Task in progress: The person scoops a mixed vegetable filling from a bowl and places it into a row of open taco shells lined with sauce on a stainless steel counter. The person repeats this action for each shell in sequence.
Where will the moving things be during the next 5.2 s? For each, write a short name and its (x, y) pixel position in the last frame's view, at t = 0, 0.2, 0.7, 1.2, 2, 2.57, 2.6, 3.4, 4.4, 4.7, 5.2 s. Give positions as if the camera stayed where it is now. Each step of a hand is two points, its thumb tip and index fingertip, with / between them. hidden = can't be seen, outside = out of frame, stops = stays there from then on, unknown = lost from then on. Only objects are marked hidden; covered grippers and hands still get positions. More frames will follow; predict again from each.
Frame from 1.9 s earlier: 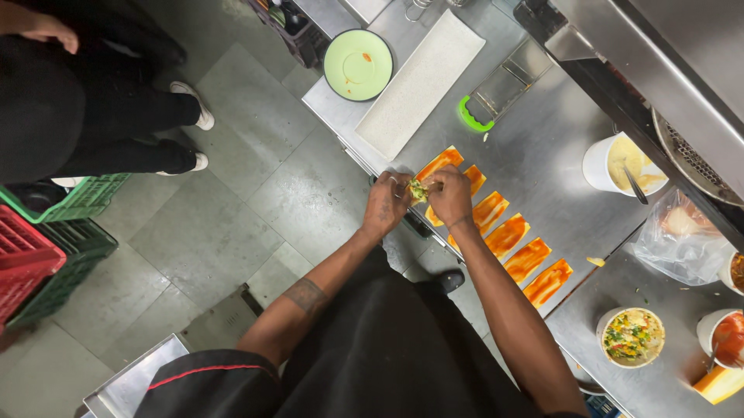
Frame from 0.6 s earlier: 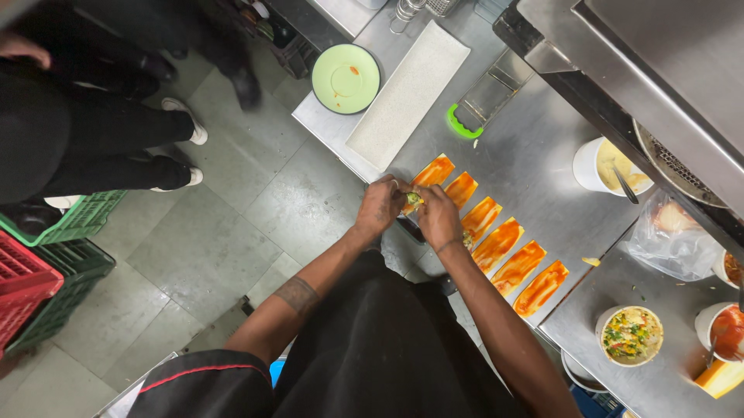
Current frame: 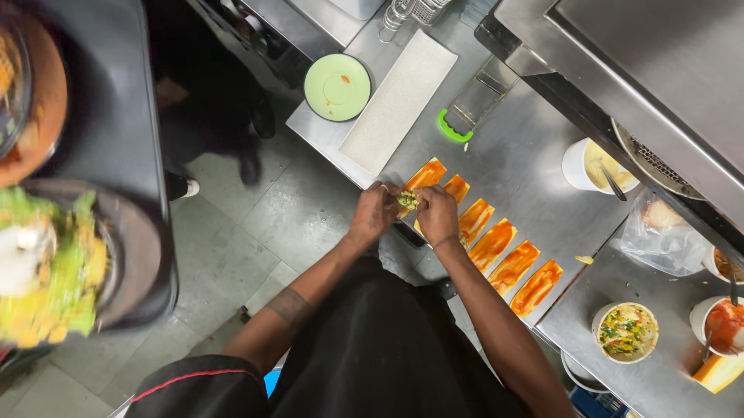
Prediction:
clump of vegetable filling: (408, 200) (410, 200) (410, 201) (442, 206) stops
left hand: (392, 203)/(396, 195) (399, 204)/(398, 198) (400, 203)/(399, 194) (478, 247)/(481, 237) (609, 361)/(608, 333) (616, 366)/(610, 334) (616, 366)/(610, 334) (612, 366)/(604, 335) stops
right hand: (420, 198)/(416, 192) (417, 199)/(417, 195) (436, 201)/(435, 193) (662, 368)/(656, 359) (641, 353)/(658, 333) (635, 351)/(647, 333) (632, 351)/(644, 331) (643, 344)/(653, 337) (655, 362)/(659, 340) (647, 351)/(643, 340) (632, 342)/(632, 329)

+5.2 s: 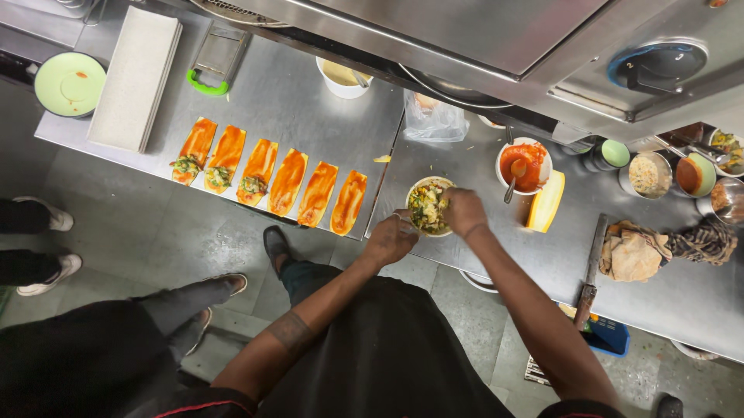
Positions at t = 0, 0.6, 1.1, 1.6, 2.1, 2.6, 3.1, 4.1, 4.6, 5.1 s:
right hand: (446, 208)/(442, 197) (445, 204)/(453, 194) (419, 210)/(417, 193) (426, 221)/(418, 203) (439, 206)/(435, 197) (447, 204)/(446, 196) (436, 210)/(437, 193) (429, 222)/(423, 215) (446, 213)/(440, 199) (436, 214)/(436, 197)

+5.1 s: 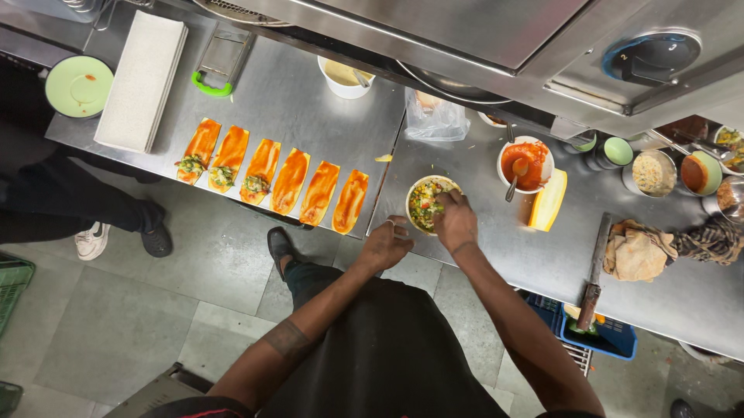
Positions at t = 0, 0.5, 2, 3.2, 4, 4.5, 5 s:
clump of vegetable filling: hidden hidden (452, 216) (453, 214) (458, 213) (468, 213) (467, 204)
left hand: (412, 244)/(403, 223) (411, 246)/(402, 223) (405, 245)/(395, 225) (403, 243)/(394, 224) (400, 241)/(390, 224) (383, 240)/(376, 227) (323, 232)/(317, 224)
right hand: (438, 214)/(438, 197) (445, 213)/(442, 203) (462, 184)/(455, 198) (452, 202)/(448, 200) (463, 186)/(450, 188) (478, 175)/(471, 198) (467, 186)/(461, 190)

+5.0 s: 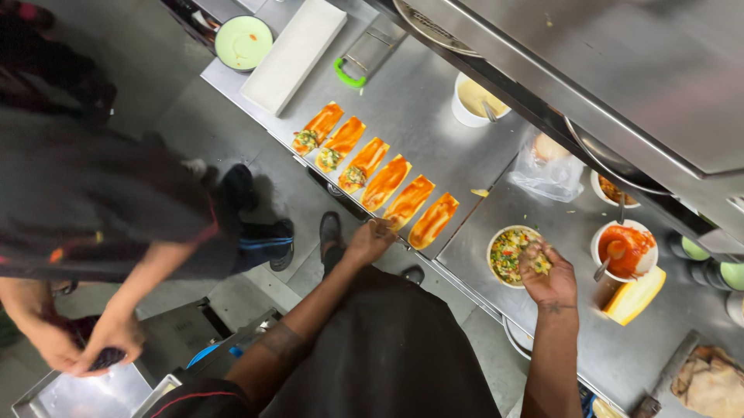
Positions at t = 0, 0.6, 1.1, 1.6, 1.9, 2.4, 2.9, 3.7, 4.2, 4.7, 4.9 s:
clump of vegetable filling: (538, 262) (440, 210) (369, 183) (374, 190) stops
left hand: (395, 235)/(389, 226) (357, 200)/(352, 190) (356, 187)/(355, 176) (354, 186)/(356, 187) (364, 192)/(358, 179) (461, 248)/(463, 240) (479, 266)/(478, 250) (476, 263)/(473, 247) (472, 263)/(470, 249) stops
right hand: (551, 247)/(544, 248) (434, 201)/(430, 195) (368, 181)/(358, 167) (391, 175)/(385, 166) (516, 236)/(505, 228) (515, 245)/(517, 237) (521, 248)/(523, 239) (515, 256)/(524, 240) (535, 255)/(538, 251) (515, 272)/(522, 257) (519, 266)/(522, 255)

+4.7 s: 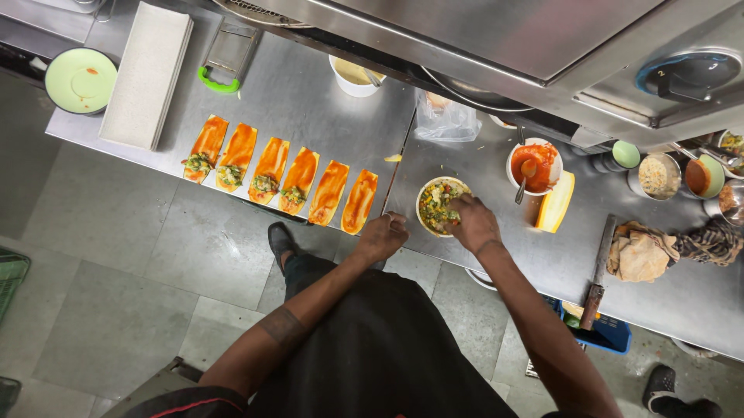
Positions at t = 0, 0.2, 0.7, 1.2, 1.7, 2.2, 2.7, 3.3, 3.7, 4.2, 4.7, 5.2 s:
clump of vegetable filling: hidden hidden (463, 196) (458, 211) (454, 207) (456, 204) (462, 211) (459, 209) (464, 207) (460, 205) stops
left hand: (407, 233)/(401, 220) (405, 233)/(400, 221) (402, 233)/(396, 222) (399, 233)/(393, 221) (391, 228)/(386, 216) (383, 223)/(379, 213) (387, 223)/(382, 212) (381, 215)/(376, 206) (356, 214)/(354, 204) (346, 205)/(346, 198) (339, 198)/(338, 191) (311, 201)/(309, 199)
right hand: (447, 227)/(448, 210) (449, 219)/(448, 208) (458, 205)/(457, 194) (463, 200)/(453, 194) (450, 198)/(449, 192) (451, 202)/(453, 198) (475, 186)/(463, 193) (459, 196)/(456, 193) (475, 172)/(465, 192) (468, 196)/(460, 192) (494, 181)/(466, 199) (466, 190)/(459, 192)

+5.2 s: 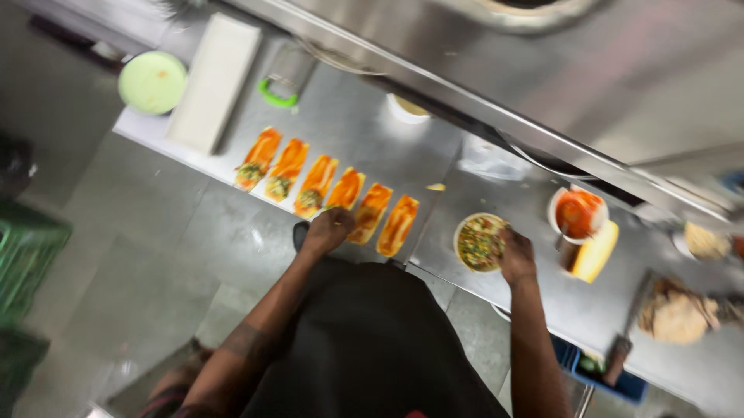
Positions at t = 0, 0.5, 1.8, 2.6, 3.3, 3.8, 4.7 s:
clump of vegetable filling: (500, 242) (407, 224) (362, 232) (364, 233) (363, 227) stops
clump of vegetable filling: hidden hidden hidden hidden hidden (495, 233) (439, 236)
left hand: (352, 222)/(349, 218) (355, 241)/(352, 238) (353, 243)/(349, 231) (356, 238)/(352, 229) (357, 237)/(348, 226) (353, 240)/(351, 229) (353, 239)/(361, 224)
right hand: (504, 231)/(496, 231) (408, 221)/(400, 210) (371, 227)/(366, 221) (370, 232)/(367, 226) (482, 240)/(488, 224) (493, 234)/(494, 227) (445, 235)/(440, 229)

